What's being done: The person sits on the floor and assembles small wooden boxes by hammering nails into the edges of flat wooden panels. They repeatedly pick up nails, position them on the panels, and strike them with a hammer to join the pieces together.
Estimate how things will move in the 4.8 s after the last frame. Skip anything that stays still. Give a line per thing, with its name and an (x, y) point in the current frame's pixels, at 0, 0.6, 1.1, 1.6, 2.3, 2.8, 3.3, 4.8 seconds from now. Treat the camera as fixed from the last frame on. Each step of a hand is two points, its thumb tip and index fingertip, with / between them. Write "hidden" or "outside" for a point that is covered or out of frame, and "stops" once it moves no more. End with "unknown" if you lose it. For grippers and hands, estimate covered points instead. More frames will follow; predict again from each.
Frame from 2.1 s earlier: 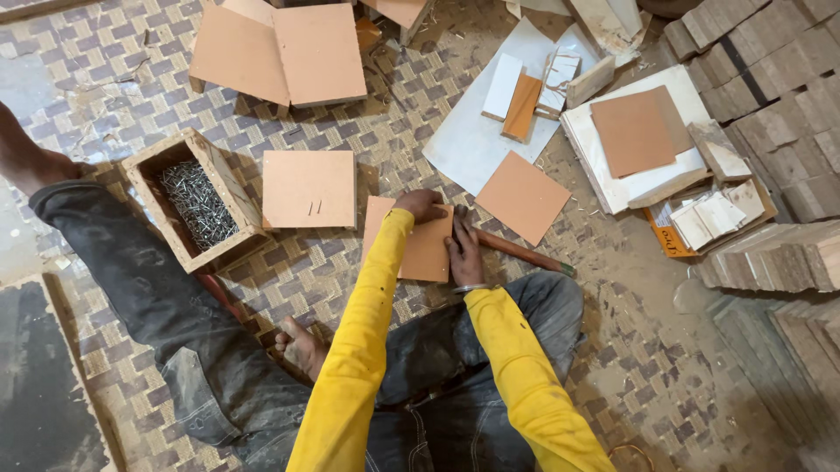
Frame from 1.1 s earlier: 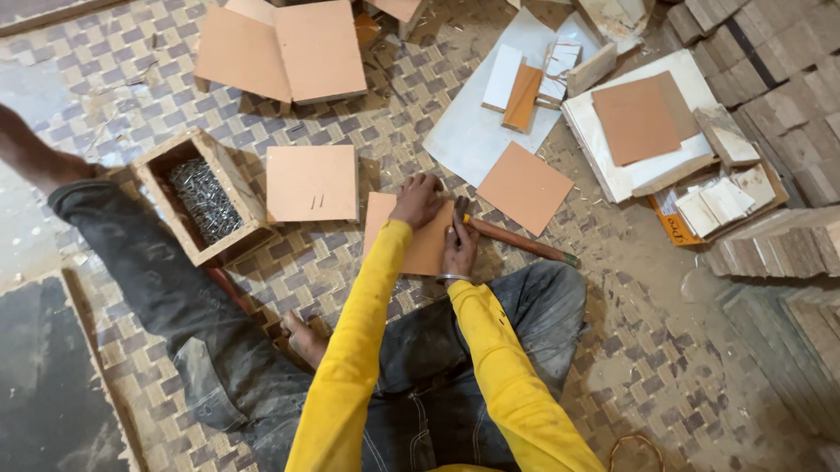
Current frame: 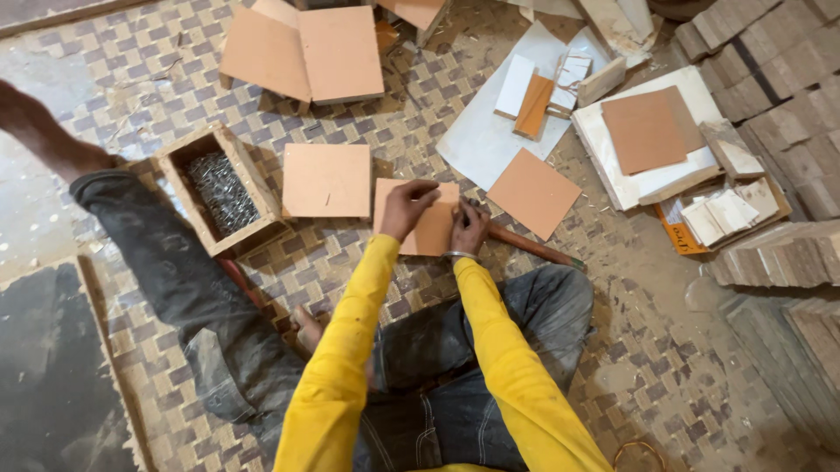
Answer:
wooden-handled hammer: (522, 243) (522, 243) (522, 243) (522, 243) (510, 241) (522, 213) (508, 212) (512, 215)
left hand: (433, 194)/(435, 186) (451, 192)/(452, 182) (444, 190)/(445, 185) (445, 194)/(447, 188) (440, 198)/(447, 189) (444, 194)/(446, 188) (445, 195)/(448, 189) (451, 196)/(452, 191)
right hand: (454, 199)/(461, 192) (451, 203)/(459, 193) (449, 207)/(455, 197) (448, 208)/(454, 199) (514, 257)/(520, 235) (515, 219)/(529, 220) (501, 218)/(519, 223) (511, 224)/(528, 226)

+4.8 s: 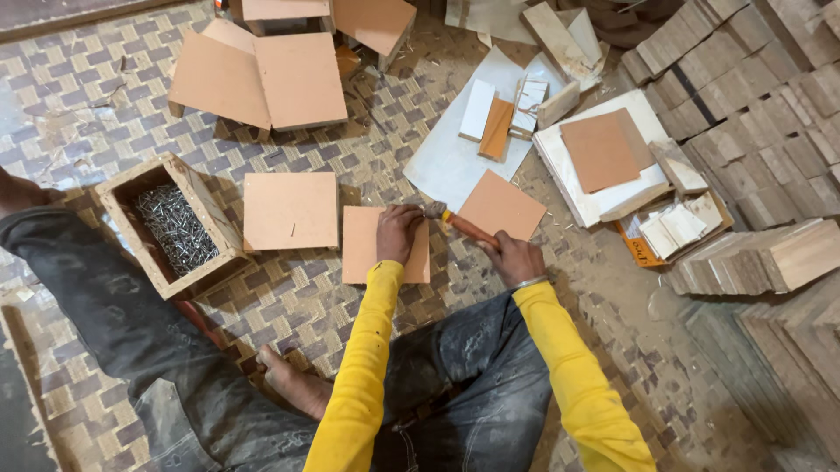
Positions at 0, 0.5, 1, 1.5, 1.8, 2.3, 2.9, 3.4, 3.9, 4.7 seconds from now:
wooden-handled hammer: (482, 236) (480, 232) (486, 217) (486, 206) (485, 228) (484, 231) (482, 239) (485, 244) (483, 244) (439, 242)
peach panel with white side pieces: (386, 245) (388, 245) (389, 244) (391, 240) (394, 238) (396, 235) (393, 232) (416, 222) (335, 19) (329, 9)
left hand: (420, 218)/(421, 212) (408, 229)/(407, 193) (408, 228)/(405, 191) (410, 224)/(408, 190) (415, 226)/(411, 191) (416, 218)/(413, 185) (385, 276)/(379, 281) (384, 237)/(381, 226) (364, 108)/(355, 100) (306, 225)/(301, 226)
right hand: (480, 243)/(497, 244) (479, 240)/(496, 243) (488, 228)/(502, 233) (489, 216)/(500, 221) (484, 235)/(498, 237) (486, 233)/(497, 235) (485, 242)/(499, 238) (481, 246)/(491, 233) (478, 249)/(489, 239) (447, 246)/(451, 226)

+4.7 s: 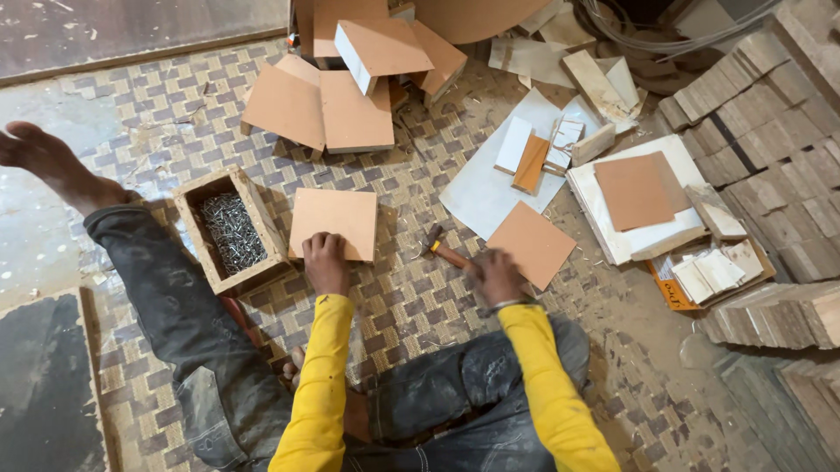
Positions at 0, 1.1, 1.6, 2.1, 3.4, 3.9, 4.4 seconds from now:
wooden-handled hammer: (467, 266) (487, 278) (487, 278) (477, 267) (528, 285) stops
flat peach square panel: (532, 245) (535, 224) (421, 241) (400, 239) (389, 226) (394, 226) (378, 224)
left hand: (342, 240)/(338, 240) (343, 246)/(335, 232) (438, 274)/(429, 254) (398, 261)/(404, 252) (380, 241)/(401, 237) (345, 239)/(342, 231) (342, 260)/(338, 261)
right hand: (474, 273)/(480, 253) (569, 223)/(571, 224) (435, 271)/(436, 264) (486, 274)/(487, 252) (460, 248)/(466, 236) (428, 243)/(434, 237) (414, 241)/(420, 231)

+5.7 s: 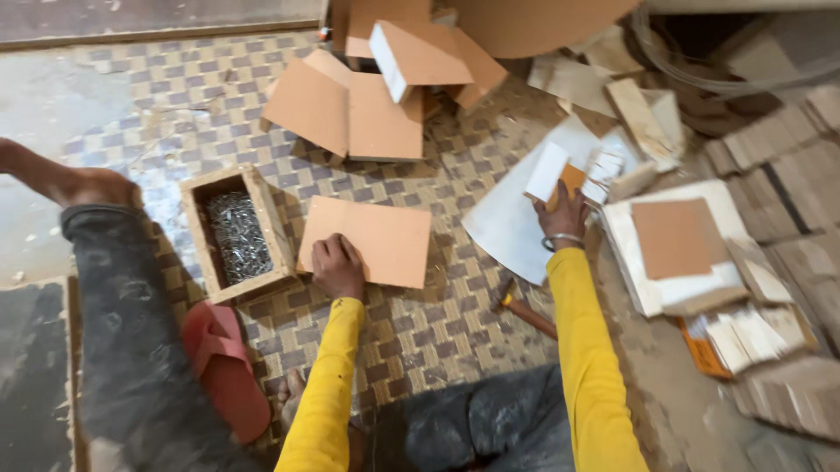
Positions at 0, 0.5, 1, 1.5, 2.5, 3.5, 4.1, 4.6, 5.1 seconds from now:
flat peach square panel: (390, 245) (390, 251) (385, 240) (383, 228) (393, 235) (400, 240) (419, 235) (423, 243) (389, 239)
white-faced wooden strip: (547, 172) (539, 199) (491, 289) (396, 339) (459, 253) hidden hidden hidden (446, 266)
orange-faced wooden strip: (567, 187) (561, 211) (518, 282) (421, 319) (430, 330) stops
left hand: (341, 237)/(339, 238) (343, 243)/(341, 245) (340, 231)/(338, 234) (344, 219)/(337, 218) (352, 239)/(359, 211) (360, 245)/(370, 220) (344, 249)/(340, 229) (421, 267)/(408, 271) (404, 270)/(404, 267)
right hand: (532, 200)/(561, 175) (518, 226)/(540, 208) (469, 321)/(515, 284) (411, 365)/(406, 320) (463, 277)/(478, 271) (417, 281)/(433, 241) (429, 286)/(450, 254) (437, 284)/(447, 263) (433, 297)/(449, 269)

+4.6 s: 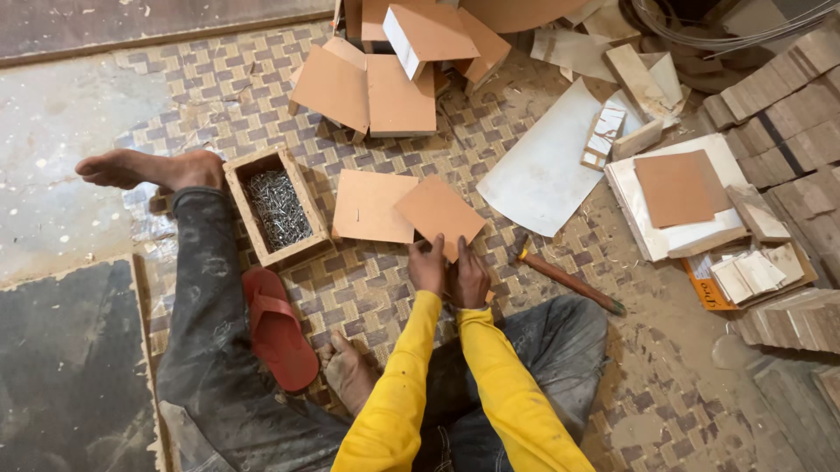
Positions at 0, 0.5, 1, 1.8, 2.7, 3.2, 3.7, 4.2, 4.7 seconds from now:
flat peach square panel: (440, 216) (408, 214) (424, 218) (424, 222) (425, 219) stops
white-faced wooden strip: hidden (463, 233) (480, 227) hidden hidden hidden hidden hidden hidden
left hand: (439, 239)/(427, 245) (423, 242)/(423, 241) (444, 247)/(435, 243) (447, 247)/(445, 247) (449, 243)/(444, 242) (449, 247)/(443, 248) (451, 244)/(448, 245) (455, 246)/(450, 247) (360, 220)/(361, 206)
right hand: (455, 253)/(464, 233) (452, 267)/(465, 240) (466, 256)/(489, 234) (450, 261)/(462, 229) (462, 256)/(465, 245) stops

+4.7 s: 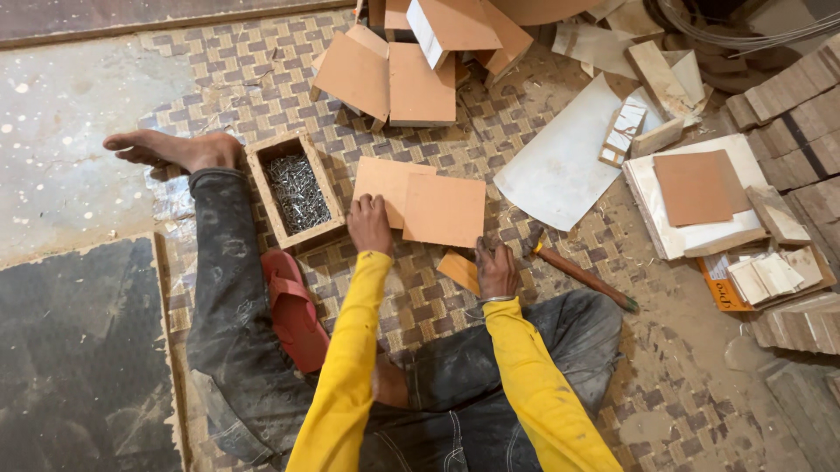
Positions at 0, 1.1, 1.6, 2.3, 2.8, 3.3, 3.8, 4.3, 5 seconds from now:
wooden-handled hammer: (581, 275) (581, 275) (581, 275) (572, 256) (542, 253) (540, 257) (562, 256) (576, 265) (576, 265)
left hand: (374, 210)/(375, 196) (474, 241)/(473, 238) (470, 240)/(470, 236) (470, 240)/(470, 235) (468, 240)/(468, 233) (470, 243)/(471, 236) stops
right hand: (479, 255)/(478, 239) (483, 256)/(483, 249) (478, 257)/(481, 250) (550, 256)/(553, 250) (512, 250)/(527, 251) (510, 255)/(527, 253) (526, 252)/(545, 252) (492, 264)/(492, 263) (483, 242)/(493, 244)

